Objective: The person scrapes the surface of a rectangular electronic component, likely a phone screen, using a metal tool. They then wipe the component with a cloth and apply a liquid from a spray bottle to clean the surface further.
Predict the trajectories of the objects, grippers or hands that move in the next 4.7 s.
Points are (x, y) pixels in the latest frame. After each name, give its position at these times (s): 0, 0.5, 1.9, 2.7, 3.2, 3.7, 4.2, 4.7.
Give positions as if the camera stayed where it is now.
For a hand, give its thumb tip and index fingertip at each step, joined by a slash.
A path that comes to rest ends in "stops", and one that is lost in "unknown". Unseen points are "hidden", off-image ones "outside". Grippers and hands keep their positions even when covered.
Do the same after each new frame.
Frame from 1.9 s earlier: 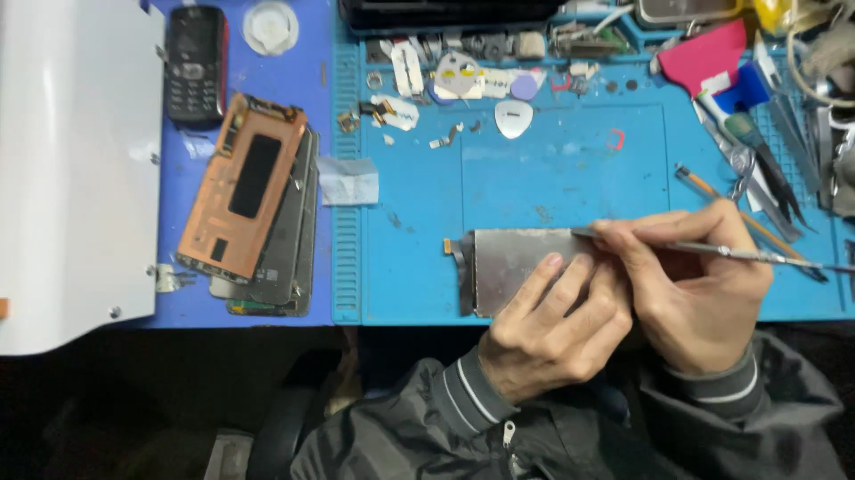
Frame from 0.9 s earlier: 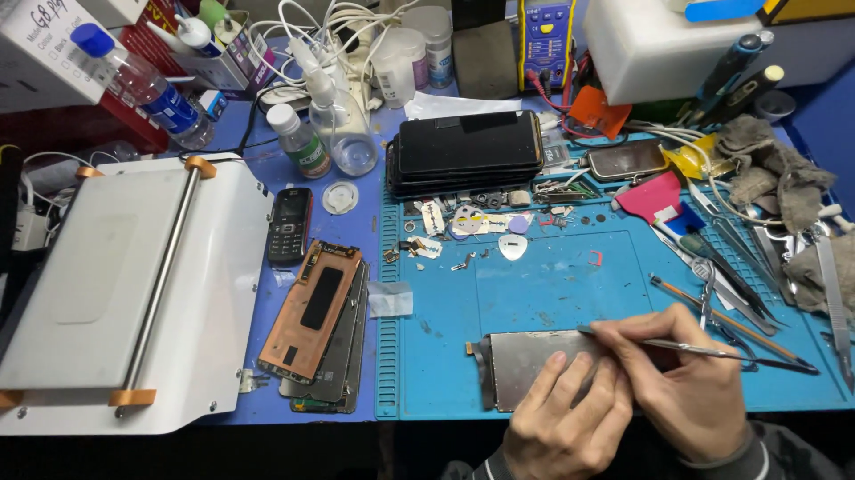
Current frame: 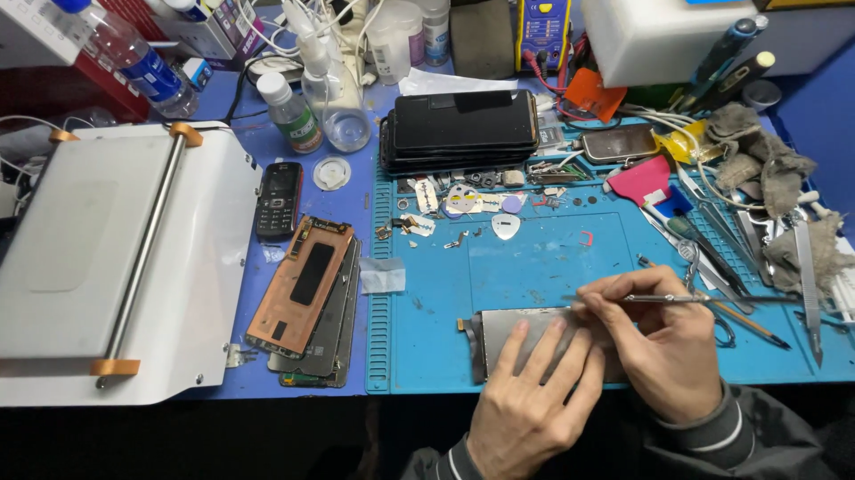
slim metal scraper tool: (684, 299) (657, 308) (629, 321) (630, 322) (623, 321) stops
left hand: (587, 378)/(599, 349) (569, 362)/(573, 359) (556, 369)/(567, 360) stops
right hand: (595, 298)/(613, 297) (589, 298)/(615, 300) (568, 313)/(601, 317) (569, 314)/(605, 319) (562, 313)/(594, 317) (560, 313)/(593, 318) stops

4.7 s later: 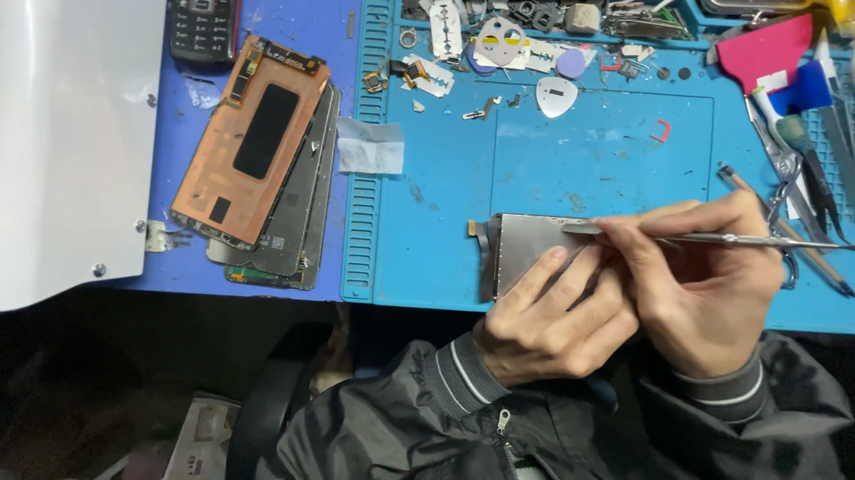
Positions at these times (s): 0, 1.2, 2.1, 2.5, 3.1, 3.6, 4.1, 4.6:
slim metal scraper tool: (721, 239) (738, 246) (762, 253) (739, 245) (754, 251) stops
right hand: (622, 219)/(668, 236) (628, 216)/(672, 233) (665, 210)/(715, 232) (638, 218)/(683, 233) (649, 218)/(699, 236) (644, 218)/(691, 236) stops

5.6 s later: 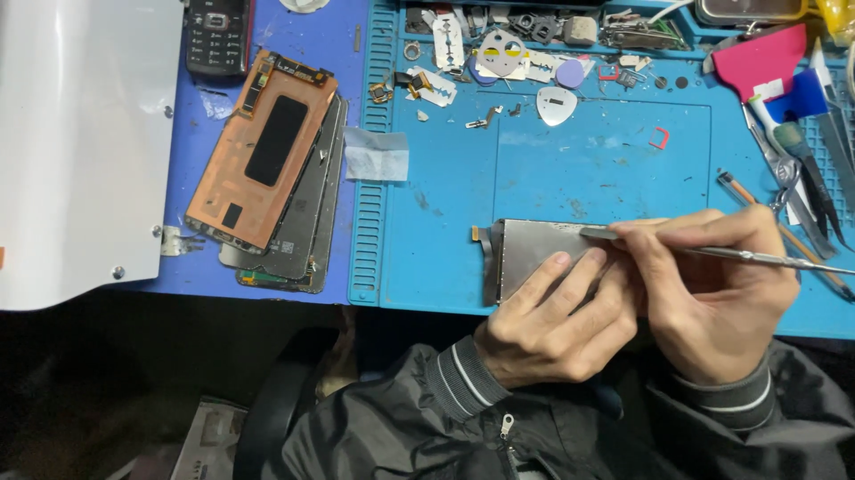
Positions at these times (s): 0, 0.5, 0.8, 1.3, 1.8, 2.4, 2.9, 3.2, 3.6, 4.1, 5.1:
slim metal scraper tool: (735, 255) (725, 251) (728, 257) (725, 253) (724, 253) (706, 259) (705, 263) (717, 267) (711, 270) (718, 261) (720, 265)
right hand: (628, 227)/(672, 242) (625, 228)/(659, 244) (615, 229)/(653, 246) (611, 230)/(653, 245) (612, 228)/(652, 244) (610, 232)/(646, 250) (610, 233)/(643, 254) (621, 232)/(655, 254) (619, 230)/(652, 257) (611, 235)/(653, 253) (615, 238)/(658, 258)

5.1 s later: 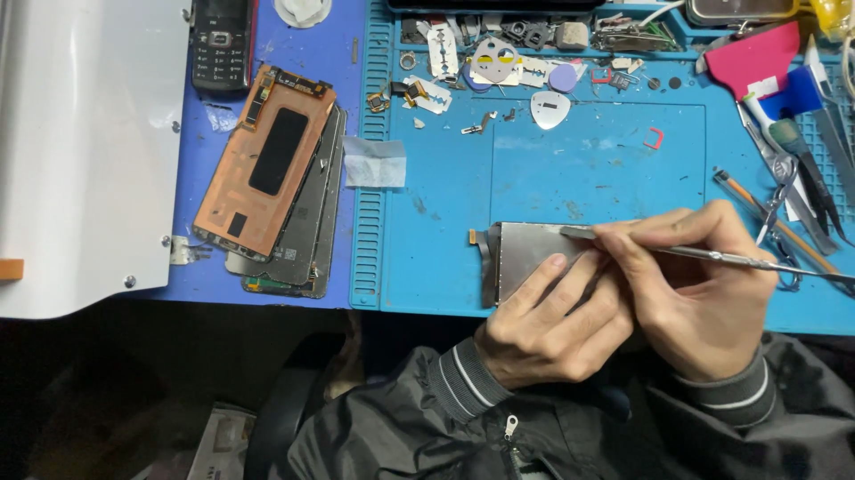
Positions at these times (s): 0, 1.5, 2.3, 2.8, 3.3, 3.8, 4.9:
slim metal scraper tool: (715, 256) (724, 254) (684, 260) (688, 235) (662, 241) (743, 236) outside
left hand: (620, 305)/(630, 286) (619, 308)/(629, 289) (610, 307)/(621, 293) (605, 309)/(618, 287) (602, 320)/(619, 297) (617, 312)/(634, 286) (673, 395)/(684, 356)
right hand: (610, 232)/(652, 251) (616, 225)/(659, 247) (584, 234)/(615, 248) (593, 219)/(625, 225) (571, 219)/(605, 233) (671, 194)/(699, 212) outside

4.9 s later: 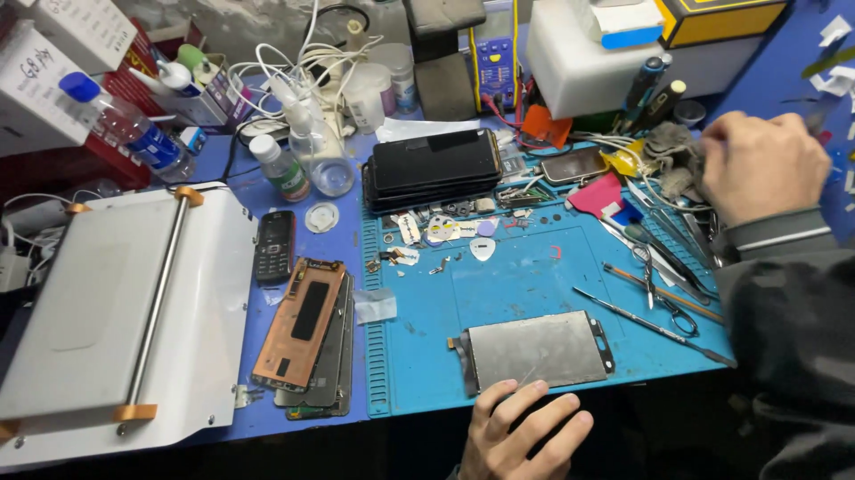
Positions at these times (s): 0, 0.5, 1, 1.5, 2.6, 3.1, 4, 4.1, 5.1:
tattered grey cloth: (679, 157) (703, 151) (613, 374) (540, 389) (558, 332) (543, 341) (546, 289) (546, 296) (484, 357)
left hand: (583, 449)/(590, 420) (564, 436)/(581, 421) (521, 401)/(542, 316) (524, 388)/(510, 385) (548, 390)/(548, 351) (435, 306)/(462, 320) (426, 315)/(439, 296) (432, 310)/(442, 303) (447, 335)/(412, 276)
right hand: (709, 141)/(715, 137) (740, 128)/(732, 121) (706, 407)/(657, 366) (605, 378)/(597, 362) (596, 349)/(576, 256) (632, 288)/(614, 277) (634, 216)/(618, 184) (626, 219)/(613, 180) (567, 310)/(489, 291)

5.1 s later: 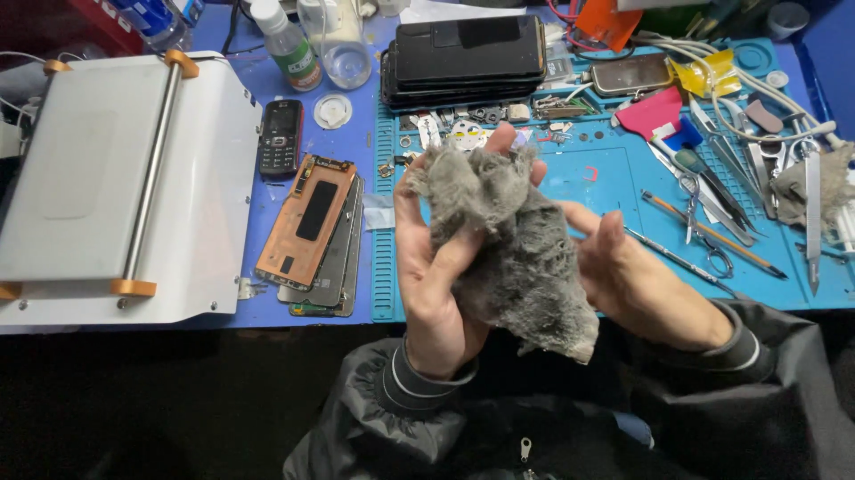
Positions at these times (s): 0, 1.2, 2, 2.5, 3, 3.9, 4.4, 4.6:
tattered grey cloth: (514, 253) (638, 336) (596, 276) (598, 288) (571, 265) (618, 256) (590, 266) (604, 287)
left hand: (477, 224)/(442, 160) (634, 372)/(623, 336) (581, 296)/(599, 250) (610, 311)/(605, 239) (554, 269)/(579, 242) (611, 358)/(638, 331) (541, 315)/(520, 294) (550, 278)/(548, 198)
right hand: (612, 216)/(520, 204) (628, 268)/(629, 226) (642, 269)/(601, 213) (641, 242)/(604, 182) (608, 265)/(610, 212) (643, 257)/(705, 228) (639, 244)/(624, 223) (634, 259)/(613, 252)

